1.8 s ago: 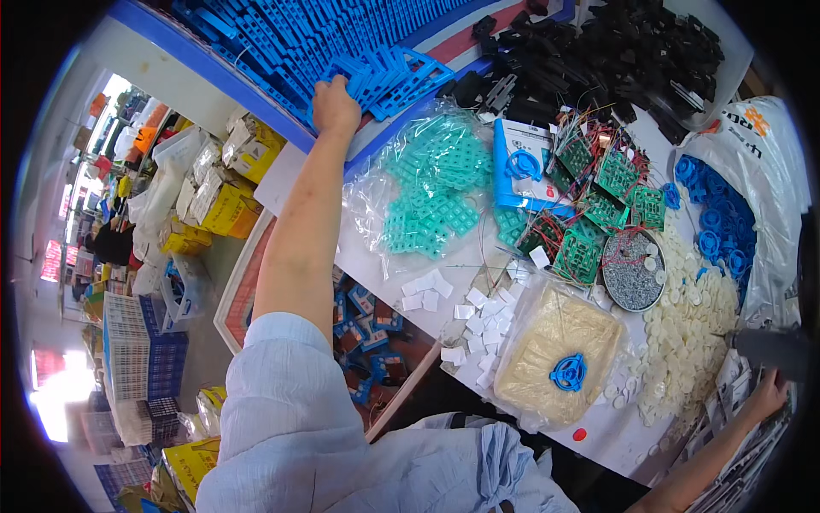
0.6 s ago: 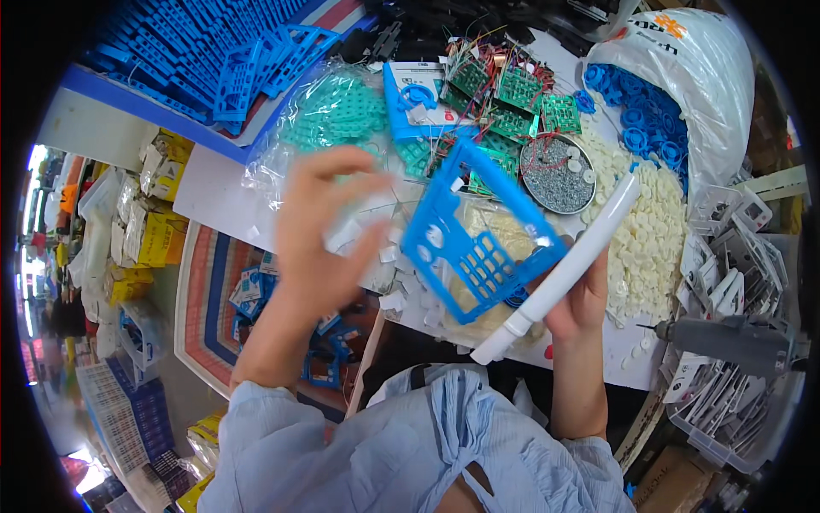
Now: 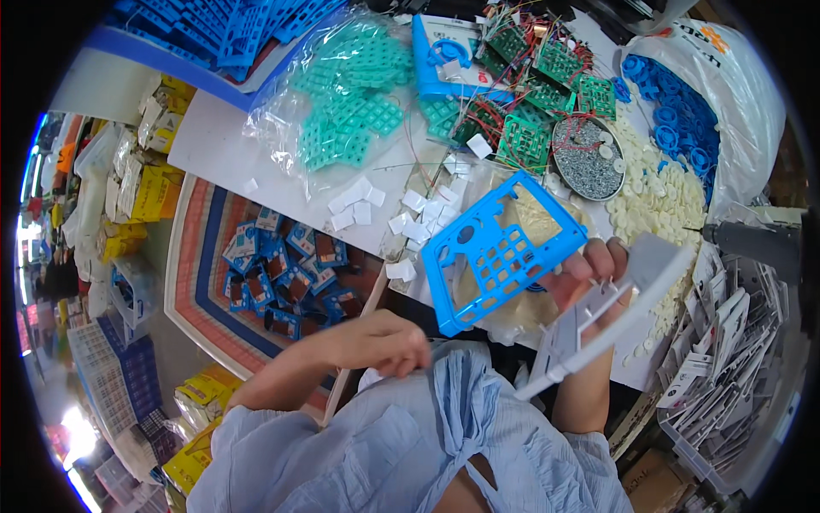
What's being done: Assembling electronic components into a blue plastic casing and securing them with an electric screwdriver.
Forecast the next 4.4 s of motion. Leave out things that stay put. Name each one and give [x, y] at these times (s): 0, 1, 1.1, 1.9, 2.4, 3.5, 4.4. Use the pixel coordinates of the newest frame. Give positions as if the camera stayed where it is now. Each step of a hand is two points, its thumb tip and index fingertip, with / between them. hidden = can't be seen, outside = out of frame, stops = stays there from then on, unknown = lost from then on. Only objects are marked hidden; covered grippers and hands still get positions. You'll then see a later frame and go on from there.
blue plastic casing: [502, 253] [487, 272] [487, 270] [464, 190] [498, 250] [493, 242] [472, 254]
white printed faceplate: [605, 314] [546, 314] [565, 314] [487, 273] [497, 266] [466, 267] [449, 290]
left hand: [418, 336]/[418, 358] [443, 296]/[448, 238] [443, 288]/[445, 234] [402, 223]/[440, 184] [449, 242]/[466, 206] [415, 253]/[428, 204] [383, 270]/[367, 216]
right hand: [634, 263]/[618, 275] [620, 266]/[573, 226] [626, 268]/[577, 224] [554, 253]/[535, 273] [559, 233]/[539, 252] [519, 303]/[543, 225] [503, 313]/[522, 239]

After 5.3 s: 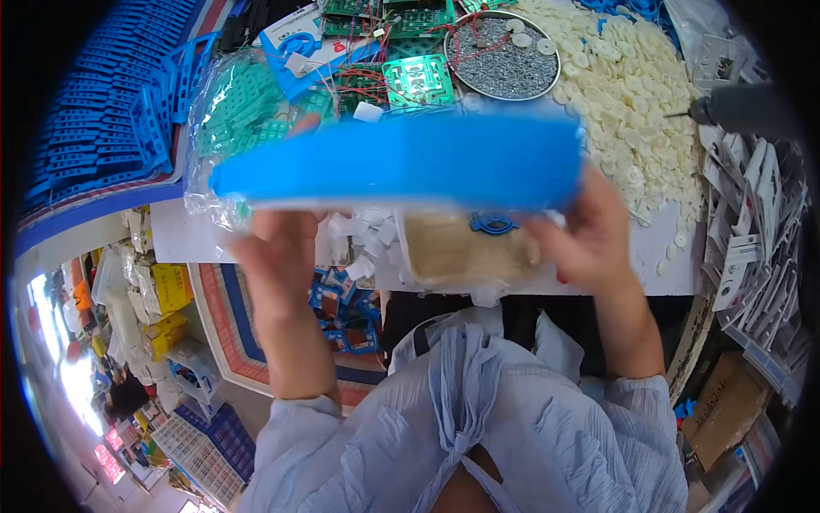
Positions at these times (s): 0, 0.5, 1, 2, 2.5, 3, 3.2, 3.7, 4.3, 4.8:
blue plastic casing: [400, 160] [486, 206] [470, 199] [470, 192] [471, 191] [471, 191] [469, 191] [469, 188] [473, 199] [473, 199]
white printed faceplate: [384, 205] [480, 158] [466, 152] [462, 152] [463, 152] [465, 153] [464, 152] [463, 151] [458, 234] [458, 234]
small white plastic disc: hidden hidden hidden [525, 199] [504, 216] [501, 214] [500, 214] [505, 215] [498, 212] [498, 212]
grey electric screwdriver: [750, 110] [750, 110] [750, 110] [750, 110] [750, 110] [750, 110] [750, 110] [750, 110] [722, 111] [740, 132]
left hand: [239, 204]/[310, 130] [423, 206]/[416, 144] [417, 206]/[409, 151] [472, 263]/[487, 221] [475, 261]/[494, 227] [473, 265]/[494, 229] [470, 268]/[490, 229] [467, 262]/[492, 224] [490, 150]/[495, 134] [515, 43]/[502, 41]
right hand: [517, 223]/[500, 182] [528, 234]/[537, 169] [508, 221]/[514, 159] [541, 190]/[548, 185] [512, 216]/[527, 220] [520, 207]/[532, 197] [516, 210]/[532, 198] [646, 221]/[667, 205] [749, 112]/[708, 40] unknown

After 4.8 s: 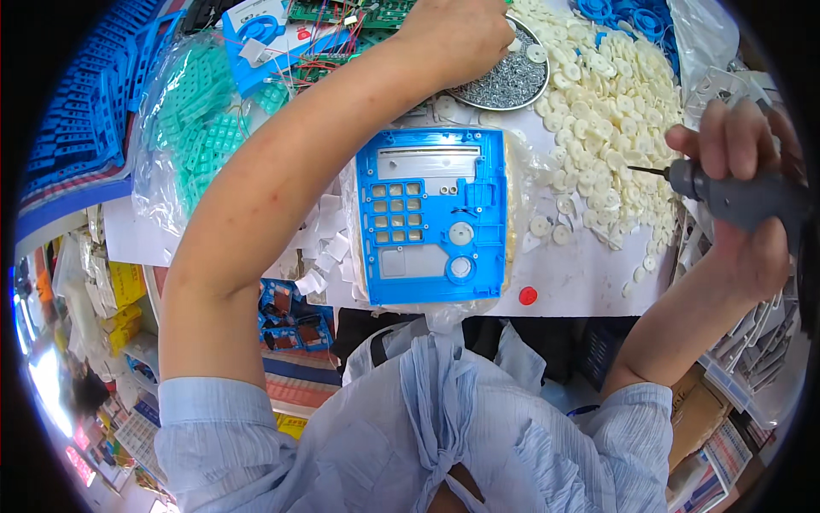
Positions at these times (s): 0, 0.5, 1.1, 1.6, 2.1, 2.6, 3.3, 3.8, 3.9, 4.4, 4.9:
blue plastic casing: [430, 215] [435, 202] [435, 206] [433, 207] [436, 205] [441, 201] [430, 215] stops
grey electric screwdriver: [746, 196] [692, 359] [680, 335] [663, 324] [616, 299] [583, 308] [786, 281] stops
green rubber keypad: hidden hidden hidden hidden hidden hidden hidden hidden hidden [192, 161] [390, 184]
left hand: [500, 46]/[486, 42] [476, 274]/[489, 264] [447, 301]/[455, 247] [444, 300]/[458, 244] [437, 296]/[454, 252] [439, 288]/[452, 254] [258, 187]/[251, 187] [222, 144]/[213, 137] [239, 150]/[226, 139] [200, 142]/[200, 136] [316, 261]/[324, 225]
right hand: [769, 248]/[758, 96] [647, 444]/[715, 335] [635, 396]/[679, 286] [614, 400]/[656, 280] [501, 290]/[523, 225] [460, 293]/[485, 227] [596, 245]/[618, 210] [557, 188]/[552, 168] [579, 171]/[576, 151] [555, 209]/[552, 182] [419, 186]/[406, 153]

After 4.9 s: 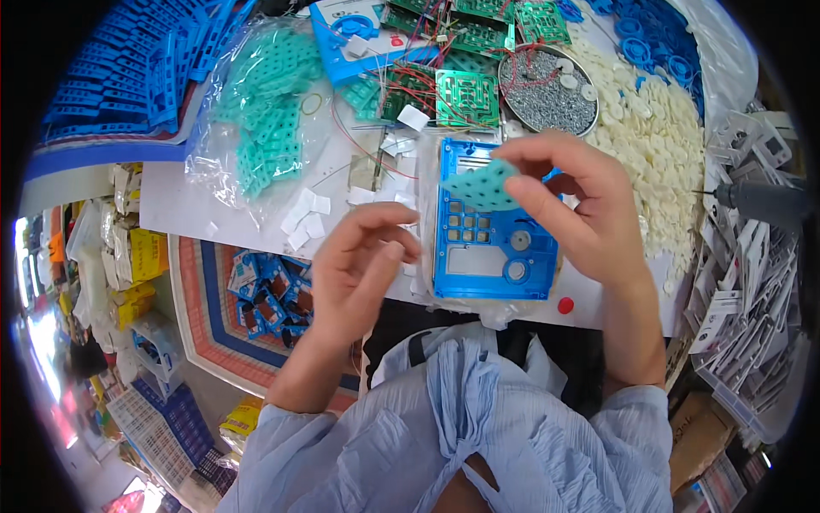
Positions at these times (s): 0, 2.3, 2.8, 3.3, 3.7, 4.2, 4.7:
green rubber keypad: [482, 185] [472, 218] stops
circuit board with wires: [466, 99] [466, 99] [470, 104] [504, 21] [505, 141] [431, 141] [407, 167]
left hand: [394, 246]/[406, 215] [387, 143]/[387, 124] [385, 101]/[383, 95] [396, 116]/[400, 108] [467, 115]/[486, 79] [400, 120]/[395, 99] [362, 138]/[411, 135]
right hand: [511, 189]/[501, 161] [541, 176]/[536, 153] [486, 96]/[482, 74] [541, 42]/[545, 51] [489, 124]/[455, 125] [528, 125]/[516, 112] [588, 156]/[556, 164]

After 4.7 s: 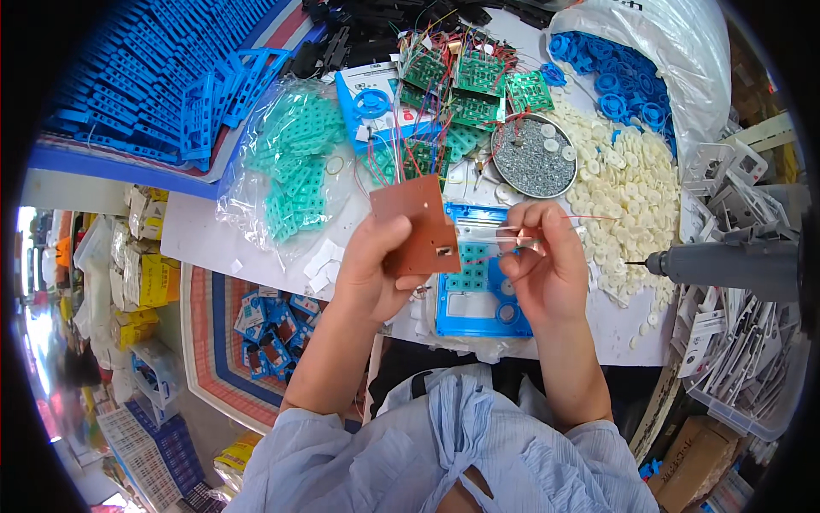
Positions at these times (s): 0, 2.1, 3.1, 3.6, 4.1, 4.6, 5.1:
circuit board with wires: [415, 227] [408, 274] [406, 290] [487, 355] [490, 287] [478, 266] [479, 265]
left hand: [380, 202]/[418, 200] [388, 266]/[449, 244] [398, 296]/[435, 270] [491, 372]/[492, 360] [450, 368]/[454, 306] [447, 381]/[461, 320] [432, 373]/[447, 326]
right hand: [555, 212]/[530, 220] [537, 330]/[536, 311] [512, 402]/[511, 398] [510, 408]/[501, 351] [495, 280]/[496, 277] [480, 256]/[488, 253] [474, 255]/[489, 249]

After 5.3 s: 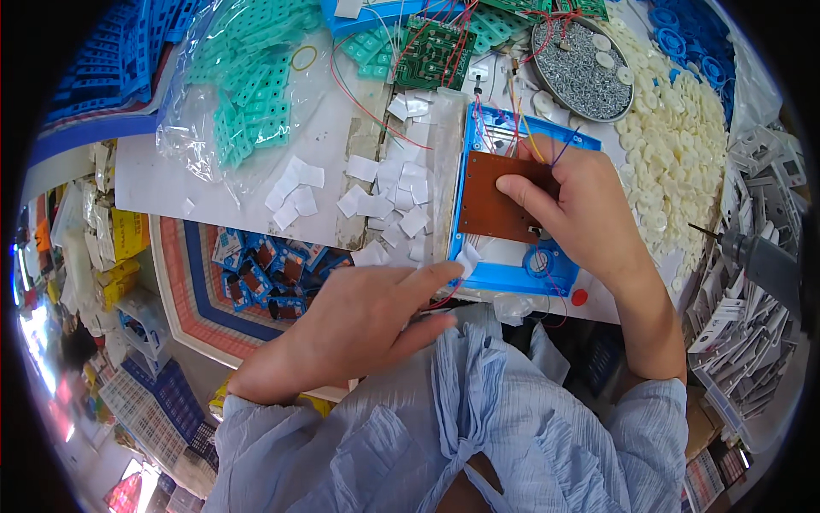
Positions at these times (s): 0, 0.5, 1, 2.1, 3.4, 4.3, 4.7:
grey electric screwdriver: [767, 263] [767, 263] [767, 263] [767, 263] [722, 314] [704, 306] [692, 301]
circuit board with wires: [510, 198] [505, 196] [495, 197] [492, 194] [502, 194] [506, 191] [508, 188]
left hand: [440, 325]/[456, 264] [463, 304]/[482, 226] [458, 298]/[477, 227] [590, 55]/[576, 52] [496, 233]/[494, 233] [506, 232]/[489, 224] [507, 223]/[491, 219]
right hand: [501, 184]/[526, 169] [522, 250]/[540, 188] [500, 296]/[501, 213] [492, 289]/[497, 215] [686, 381]/[700, 260] [591, 362]/[620, 252] [538, 341]/[579, 265]

